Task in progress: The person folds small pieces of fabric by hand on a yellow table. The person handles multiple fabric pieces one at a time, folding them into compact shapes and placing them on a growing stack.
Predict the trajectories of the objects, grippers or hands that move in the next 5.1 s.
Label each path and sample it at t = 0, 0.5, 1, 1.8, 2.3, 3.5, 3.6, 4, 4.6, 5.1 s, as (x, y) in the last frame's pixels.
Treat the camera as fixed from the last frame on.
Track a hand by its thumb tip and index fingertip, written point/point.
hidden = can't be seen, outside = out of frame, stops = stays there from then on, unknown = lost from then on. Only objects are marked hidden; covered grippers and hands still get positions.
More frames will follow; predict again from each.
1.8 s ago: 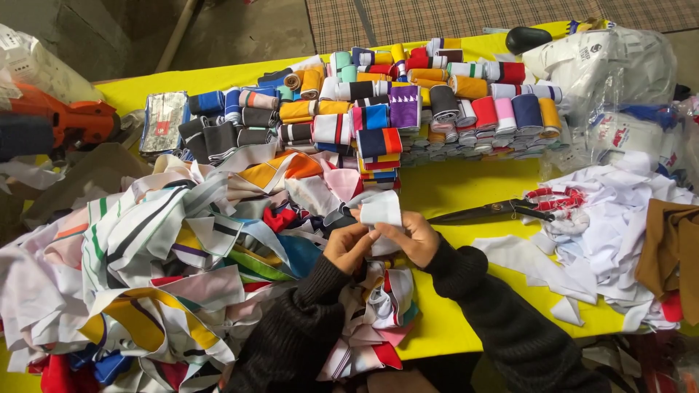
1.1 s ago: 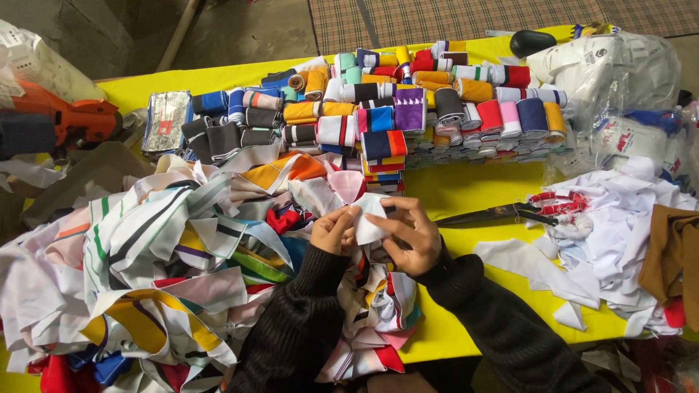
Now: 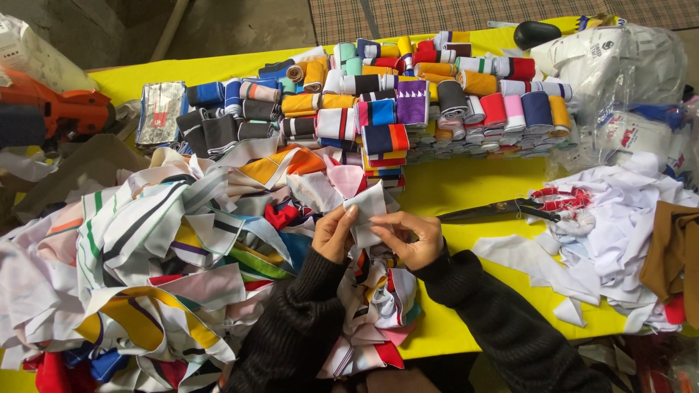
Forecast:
left hand: (351, 207)/(362, 197) (375, 225)/(373, 203) (360, 216)/(358, 190) (349, 216)/(353, 200) (369, 222)/(364, 192) (352, 217)/(335, 192) (356, 215)/(343, 181) (353, 217)/(356, 185) (369, 221)/(368, 194) (371, 217)/(370, 189)
right hand: (371, 227)/(371, 219) (378, 223)/(380, 211) (377, 224)/(381, 211) (370, 238)/(361, 236) (375, 222)/(371, 217) (374, 232)/(364, 231) (373, 233)/(363, 233) (378, 233)/(366, 233) (386, 214)/(385, 205) (386, 214)/(385, 211)

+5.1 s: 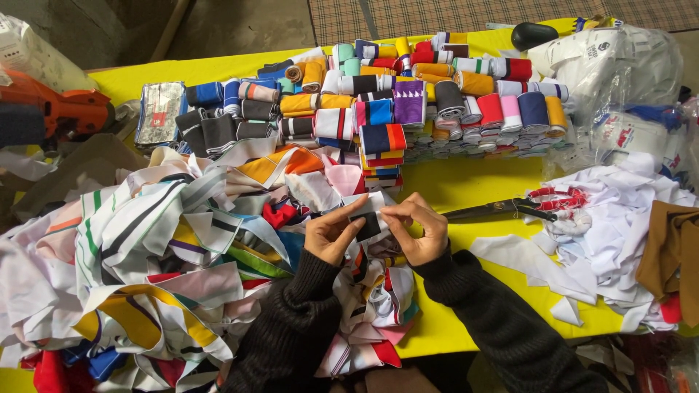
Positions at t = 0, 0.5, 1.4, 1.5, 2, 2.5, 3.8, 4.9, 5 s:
right hand: (384, 214)/(382, 211) (374, 224)/(370, 211) (380, 228)/(369, 226) (380, 228)/(369, 225) (376, 233)/(368, 230) (382, 220)/(377, 214) (374, 225)/(372, 210) (384, 219)/(380, 213) (383, 219)/(380, 213)

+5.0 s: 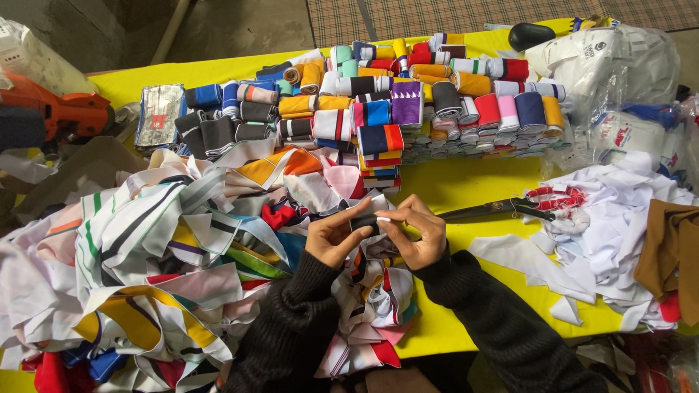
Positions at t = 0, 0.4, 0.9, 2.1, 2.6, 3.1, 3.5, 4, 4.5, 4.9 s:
left hand: (370, 230)/(366, 197) (365, 220)/(363, 194) (365, 222)/(361, 192) (363, 222)/(354, 189) (352, 217)/(353, 189) (351, 220)/(356, 188) (367, 225)/(365, 194) (367, 230)/(360, 190) (367, 227)/(359, 188) (363, 221)/(359, 191)
right hand: (381, 219)/(379, 213) (383, 217)/(383, 205) (384, 216)/(379, 210) (370, 232)/(365, 218) (373, 230)/(364, 228) (379, 228)/(373, 223) (383, 217)/(378, 208) (375, 223)/(374, 205) (385, 216)/(385, 204) (381, 219)/(380, 215)

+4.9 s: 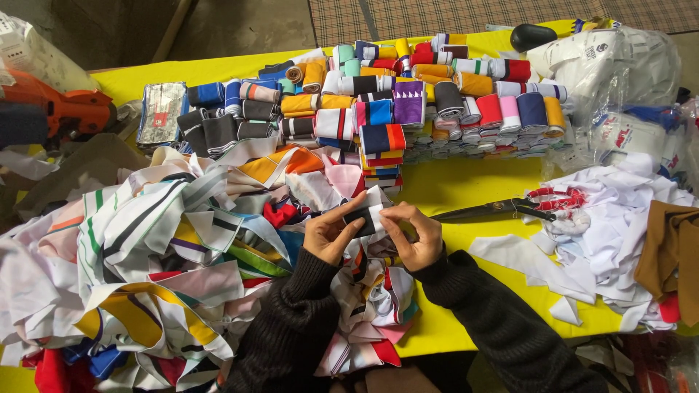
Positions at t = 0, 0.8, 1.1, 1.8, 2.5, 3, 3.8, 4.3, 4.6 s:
right hand: (382, 219)/(381, 216) (377, 227)/(363, 224) (374, 228)/(366, 225) (384, 216)/(379, 209) (379, 220)/(394, 208) (355, 245)/(379, 180) (376, 229)/(364, 223) (378, 231)/(368, 224) (382, 219)/(381, 209)

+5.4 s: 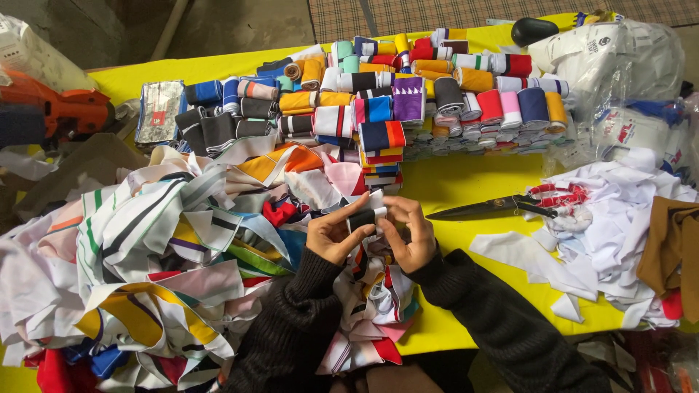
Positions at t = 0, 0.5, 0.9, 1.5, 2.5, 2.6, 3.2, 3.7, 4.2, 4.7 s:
left hand: (374, 227)/(365, 193) (358, 212)/(356, 189) (353, 214)/(353, 189) (358, 221)/(355, 193) (357, 217)/(350, 183) (358, 218)/(351, 184) (363, 221)/(357, 188) (356, 212)/(352, 184) (359, 225)/(359, 191) (354, 219)/(368, 197)
right hand: (382, 220)/(385, 201) (380, 223)/(380, 193) (379, 230)/(370, 218) (375, 232)/(370, 228) (366, 237)/(397, 180) (349, 246)/(390, 175) (376, 226)/(364, 204) (365, 236)/(365, 206) (377, 234)/(365, 227) (385, 220)/(376, 210)

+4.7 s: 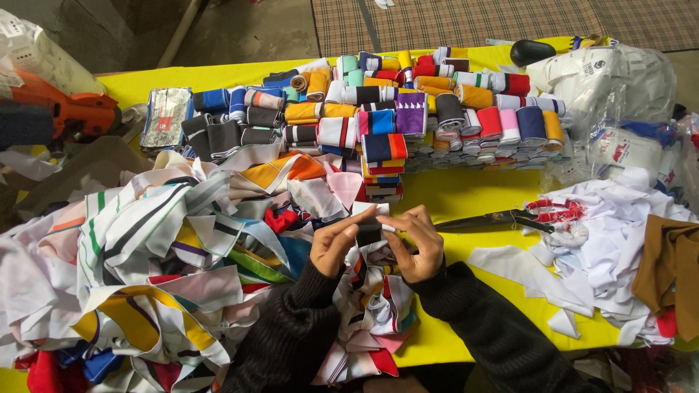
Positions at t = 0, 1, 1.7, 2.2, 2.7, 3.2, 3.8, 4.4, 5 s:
left hand: (357, 227)/(371, 206) (364, 225)/(357, 195) (360, 231)/(359, 199) (379, 243)/(371, 204) (372, 227)/(365, 192) (367, 225)/(362, 194) (358, 218)/(349, 190) (364, 222)/(353, 191) (359, 224)/(355, 195)
right hand: (387, 229)/(379, 219) (360, 243)/(388, 189) (377, 243)/(368, 234) (388, 224)/(380, 214) (389, 223)/(385, 203) (383, 230)/(385, 204) (358, 254)/(380, 192) (367, 245)/(378, 195) (377, 238)/(369, 236)

